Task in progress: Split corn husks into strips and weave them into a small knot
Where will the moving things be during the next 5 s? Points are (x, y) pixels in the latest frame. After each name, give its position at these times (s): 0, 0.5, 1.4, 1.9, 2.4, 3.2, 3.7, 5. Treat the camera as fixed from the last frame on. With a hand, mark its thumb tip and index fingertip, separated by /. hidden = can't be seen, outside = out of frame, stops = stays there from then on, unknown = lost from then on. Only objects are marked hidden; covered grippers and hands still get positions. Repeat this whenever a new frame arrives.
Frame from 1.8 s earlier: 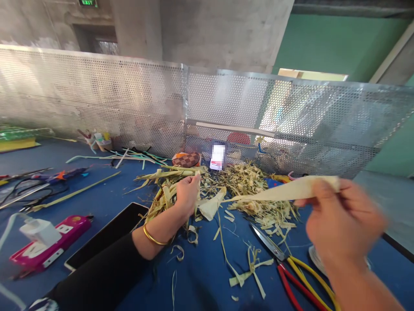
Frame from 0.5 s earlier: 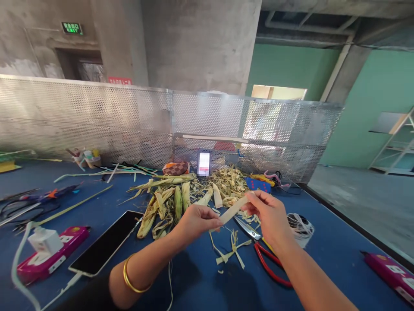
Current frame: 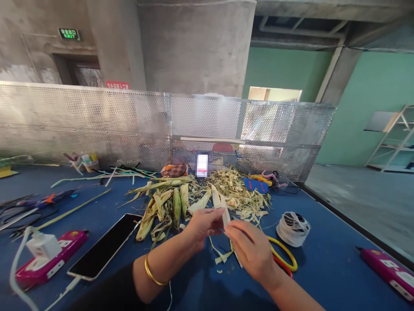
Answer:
pale corn husk strip: (226, 219) (216, 214) (220, 207) (223, 211) (222, 211) (220, 212) (218, 215) (210, 211)
red and yellow handled scissors: (277, 251) (277, 251) (269, 236) (266, 233) (261, 237) (253, 236) stops
left hand: (225, 206)/(226, 217) (223, 202)/(223, 209) (227, 204)/(226, 211) (238, 208)/(235, 214) unknown
right hand: (232, 233)/(223, 230) (244, 241)/(237, 228) (265, 243)/(257, 227) (258, 234)/(252, 227) (261, 236)/(259, 224) (230, 205)/(230, 208) (234, 209)/(232, 208) (219, 228)/(212, 227)

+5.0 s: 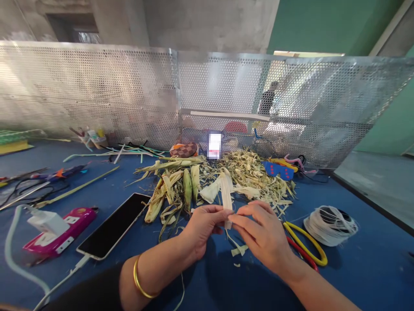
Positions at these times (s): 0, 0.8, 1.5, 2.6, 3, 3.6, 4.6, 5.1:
pale corn husk strip: (227, 199) (232, 199) (232, 199) (235, 202) (237, 206) (230, 195) (231, 197) (239, 205)
left hand: (235, 211)/(230, 217) (235, 210)/(234, 217) (235, 213)/(232, 216) (235, 213)/(233, 217) (241, 218)/(235, 218) (237, 214)/(230, 217) (238, 216)/(232, 219) (237, 211)/(234, 216)
right hand: (239, 220)/(229, 218) (237, 217)/(237, 222) (238, 217)/(237, 212) (237, 215)/(241, 213) (238, 216)/(242, 210) (241, 216)/(234, 217) (244, 214)/(234, 219) (239, 215)/(239, 220)

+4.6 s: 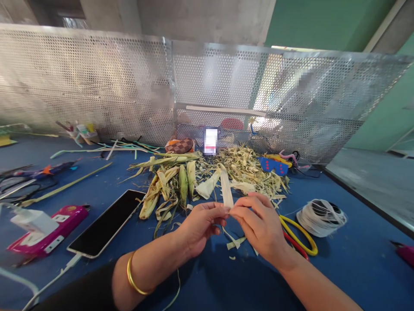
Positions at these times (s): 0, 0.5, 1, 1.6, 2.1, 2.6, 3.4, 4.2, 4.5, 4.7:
pale corn husk strip: (227, 192) (235, 200) (234, 196) (234, 198) (227, 191) (227, 192) (227, 191) (232, 193) (226, 195) (223, 197)
right hand: (239, 209)/(229, 214) (235, 210)/(234, 214) (236, 208)/(237, 209) (234, 209)/(239, 207) (239, 210)/(228, 212) (240, 210)/(229, 213) (239, 208)/(234, 213) (236, 208)/(235, 212) (238, 209)/(231, 208) (241, 209)/(230, 214)

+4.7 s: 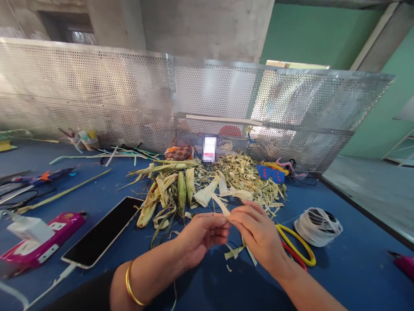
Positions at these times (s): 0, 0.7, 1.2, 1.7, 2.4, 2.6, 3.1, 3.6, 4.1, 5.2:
pale corn husk strip: (221, 206) (232, 209) (229, 210) (228, 211) (225, 210) (223, 209) (221, 205) (229, 205) stops
left hand: (228, 222)/(228, 222) (231, 216)/(227, 224) (230, 218)/(229, 225) (234, 216)/(229, 224) (231, 219)/(227, 222) (229, 218)/(226, 218) (226, 221)/(224, 218) (232, 216)/(226, 219) stops
right hand: (239, 217)/(228, 223) (234, 218)/(234, 224) (234, 218)/(234, 219) (234, 217)/(237, 215) (233, 217)/(235, 217) (234, 218)/(230, 213) (234, 221)/(226, 221) (234, 218)/(233, 220) stops

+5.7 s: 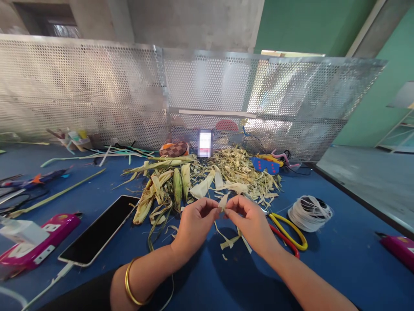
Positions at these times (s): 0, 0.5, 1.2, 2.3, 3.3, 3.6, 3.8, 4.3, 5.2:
left hand: (221, 209)/(221, 212) (225, 211)/(223, 214) (225, 207)/(220, 213) (224, 208)/(220, 210) (223, 207)/(216, 214) (225, 210)/(220, 210) (225, 209)/(219, 211) (229, 214)/(222, 214) (226, 207)/(221, 211)
right hand: (226, 210)/(227, 212) (226, 208)/(231, 209) (227, 207)/(228, 207) (229, 208)/(226, 211) (228, 210)/(224, 209) (227, 210)/(225, 214) (227, 210)/(226, 213) (228, 209)/(231, 205) (227, 208)/(227, 211)

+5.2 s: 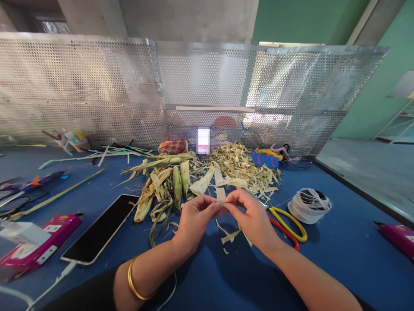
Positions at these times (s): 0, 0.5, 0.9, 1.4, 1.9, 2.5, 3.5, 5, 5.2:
right hand: (227, 204)/(227, 206) (226, 204)/(228, 200) (226, 204)/(221, 209) (226, 206)/(220, 209) (226, 204)/(227, 204) (227, 204)/(223, 196) (227, 203)/(229, 195) (225, 203)/(230, 202) (226, 205)/(227, 205)

